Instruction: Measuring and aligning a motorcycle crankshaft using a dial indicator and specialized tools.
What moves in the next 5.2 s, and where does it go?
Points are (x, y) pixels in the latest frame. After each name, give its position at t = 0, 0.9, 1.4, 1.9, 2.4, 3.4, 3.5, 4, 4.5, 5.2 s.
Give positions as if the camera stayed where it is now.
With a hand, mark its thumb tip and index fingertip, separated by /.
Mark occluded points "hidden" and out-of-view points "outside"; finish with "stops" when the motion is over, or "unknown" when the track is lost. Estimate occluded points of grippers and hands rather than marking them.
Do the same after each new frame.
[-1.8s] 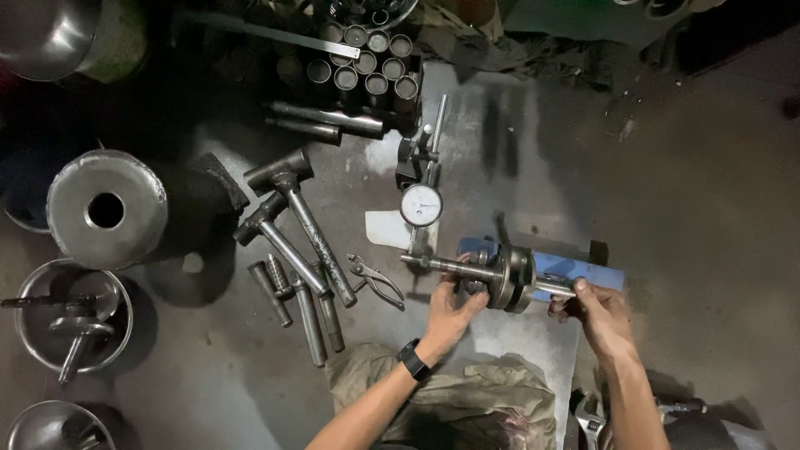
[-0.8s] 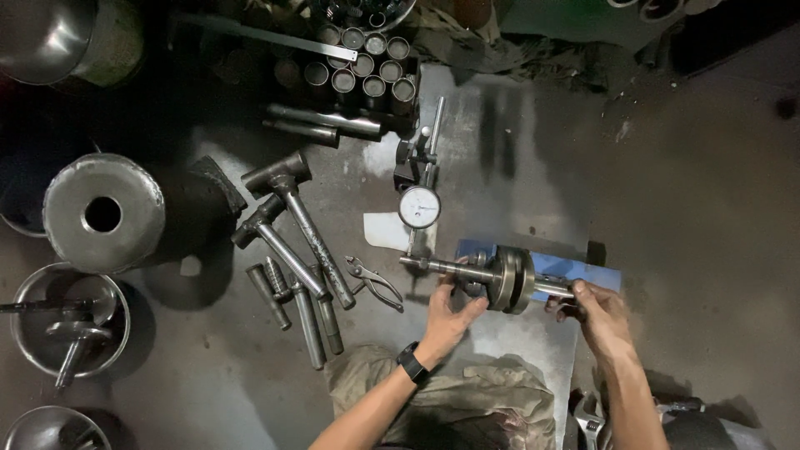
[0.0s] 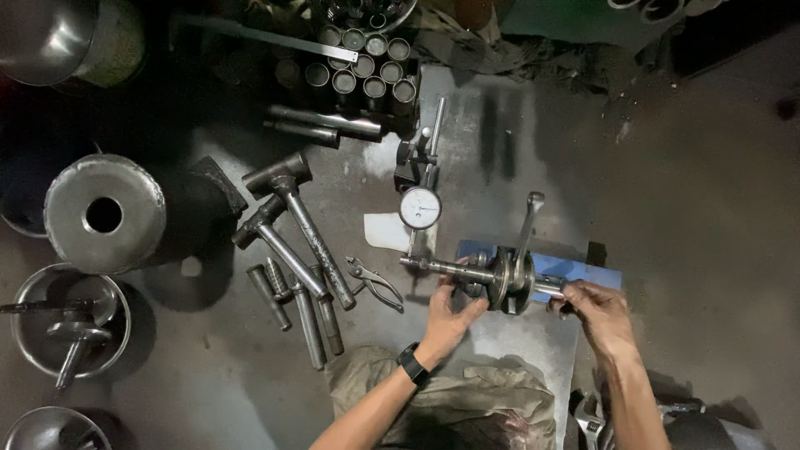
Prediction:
steel crankshaft with connecting rod: (510, 280) (509, 281) (509, 281) (509, 281) (510, 280) (507, 276) (505, 277) (554, 326) (638, 367) outside
left hand: (487, 302)/(472, 262) (487, 304)/(475, 269) (486, 304)/(471, 265) (487, 306)/(470, 264) (487, 304)/(471, 264) (469, 293)/(464, 277) (463, 285)/(460, 282) (502, 296)/(516, 284) (648, 314)/(657, 324) outside
right hand: (562, 293)/(559, 296) (559, 304)/(565, 289) (559, 307)/(566, 286) (561, 303)/(565, 283) (563, 296)/(562, 295) (559, 302)/(565, 282) (558, 302)/(564, 282) (597, 365)/(619, 316) (693, 342)/(668, 305) outside

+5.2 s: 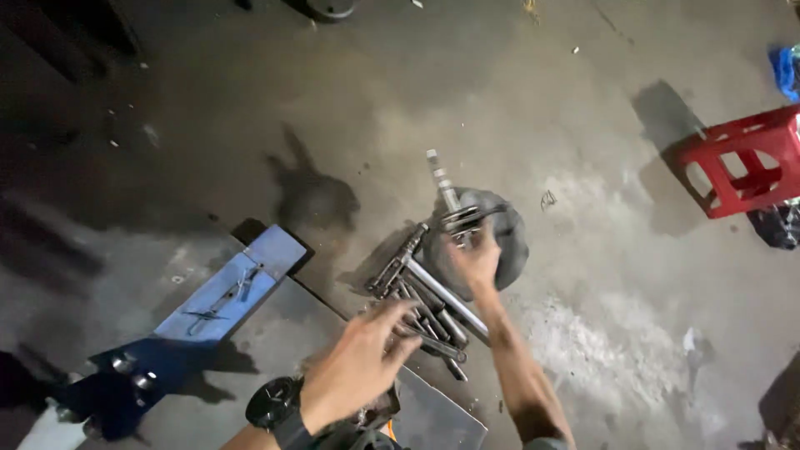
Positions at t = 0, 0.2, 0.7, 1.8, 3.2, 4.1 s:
steel crankshaft with connecting rod: (461, 225) (528, 215) (460, 240) (160, 394) (187, 378) (176, 387)
left hand: (412, 335)/(409, 292) (428, 334)/(426, 299) (351, 331)/(345, 302) (131, 444)/(151, 433) (165, 433)/(165, 415) outside/(125, 420)
right hand: (443, 236)/(473, 211) (501, 226)/(536, 205) (446, 266)/(461, 237) (202, 363)/(183, 344) (225, 335)/(232, 332) (227, 335)/(241, 334)

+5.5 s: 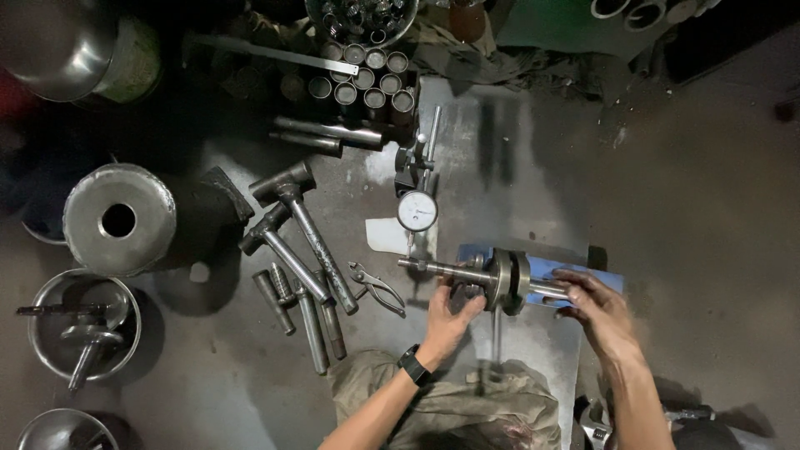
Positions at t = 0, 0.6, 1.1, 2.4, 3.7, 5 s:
steel crankshaft with connecting rod: (506, 280) (505, 280) (598, 363) (97, 339) (190, 380) (558, 282)
smaller steel hammer: (284, 250) (284, 250) (284, 250) (301, 259) (315, 279) (293, 258)
left hand: (483, 300)/(471, 272) (469, 288)/(463, 276) (586, 384)/(588, 338) (63, 365)/(95, 356) (168, 412)/(196, 413) (496, 280)/(495, 266)
right hand: (564, 292)/(560, 278) (560, 296)/(558, 291) (635, 405)/(608, 330) (300, 287)/(292, 245) (290, 297)/(266, 260) (608, 305)/(608, 280)

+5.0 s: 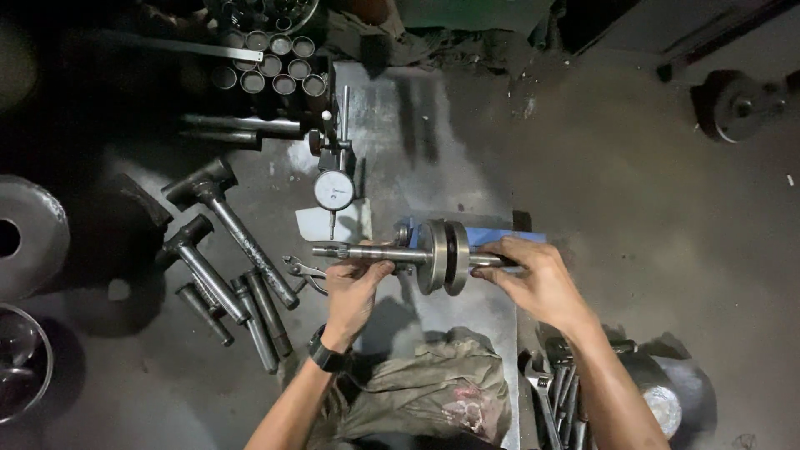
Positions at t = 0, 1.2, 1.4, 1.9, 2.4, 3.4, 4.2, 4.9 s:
steel crankshaft with connecting rod: (442, 257) (424, 251) (424, 249) (425, 251) (426, 253) (425, 253) (427, 251) (458, 256)
left hand: (388, 264)/(387, 250) (396, 268)/(387, 243) (400, 269)/(390, 243) (401, 269)/(396, 249) (400, 272)/(400, 255) (402, 273)/(399, 253) (386, 264)/(386, 252) (349, 283)/(352, 273)
right hand: (485, 272)/(483, 249) (478, 250)/(472, 259) (475, 245)/(470, 265) (472, 259)/(472, 258) (478, 255)/(473, 250) (483, 243)/(471, 248) (450, 252)/(462, 207) (461, 274)/(456, 255)

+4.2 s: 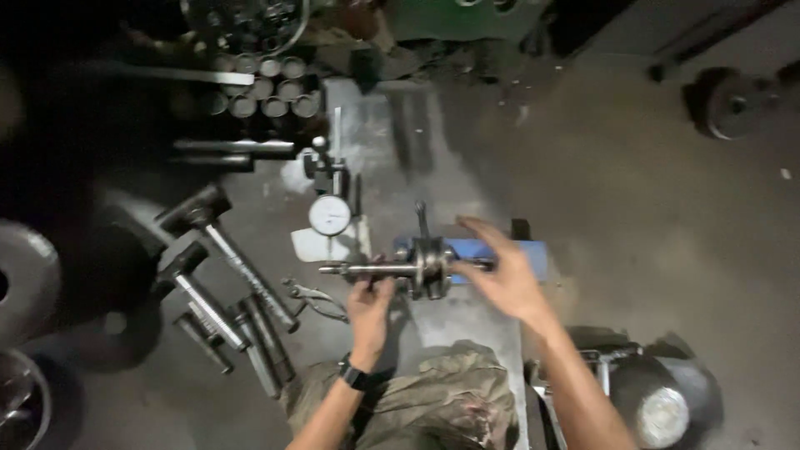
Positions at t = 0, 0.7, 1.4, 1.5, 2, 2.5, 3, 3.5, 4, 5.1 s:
steel crankshaft with connecting rod: (430, 267) (462, 277) (462, 310) (465, 298) (431, 279) (428, 273) (425, 275) (422, 283) (424, 283) (430, 286)
dial indicator on magnetic stand: (329, 195) (329, 195) (329, 195) (329, 195) (329, 195) (329, 195) (321, 200) (326, 205) (369, 203) (373, 211)
left hand: (389, 282)/(389, 270) (354, 307)/(356, 296) (398, 271)/(442, 257) (401, 281)/(420, 249) (383, 286)/(388, 284) (380, 279)/(385, 270) (326, 217)/(294, 176) (316, 199)/(314, 156) (348, 199)/(343, 156) (361, 208)/(347, 161)
right hand: (453, 269)/(462, 223) (467, 294)/(460, 275) (511, 360)/(495, 325) (498, 351)/(491, 313) (480, 293)/(473, 269) (469, 286)/(464, 264) (506, 267)/(500, 270) (495, 275)/(493, 284) (499, 274)/(497, 287) (500, 277)/(502, 293)

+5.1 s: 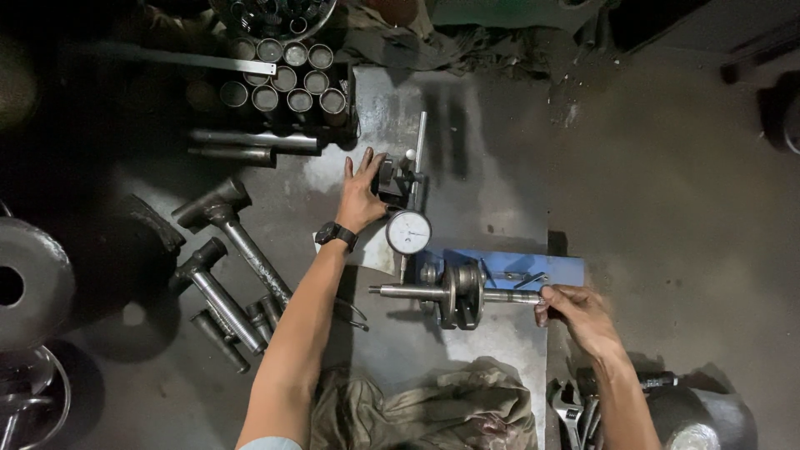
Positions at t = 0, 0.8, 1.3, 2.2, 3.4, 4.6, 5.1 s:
steel crankshaft with connecting rod: (462, 295) (459, 291) (459, 291) (459, 291) (465, 292) outside outside
left hand: (394, 204)/(383, 153) (392, 203)/(382, 153) (384, 203)/(382, 153) (383, 202)/(384, 153) (389, 292)/(383, 273) outside outside
right hand: (543, 294)/(541, 310) (538, 309)/(539, 289) (543, 298)/(539, 291) (541, 297)/(537, 297) (548, 305)/(549, 275) (209, 401)/(202, 354) (218, 306)/(223, 265)

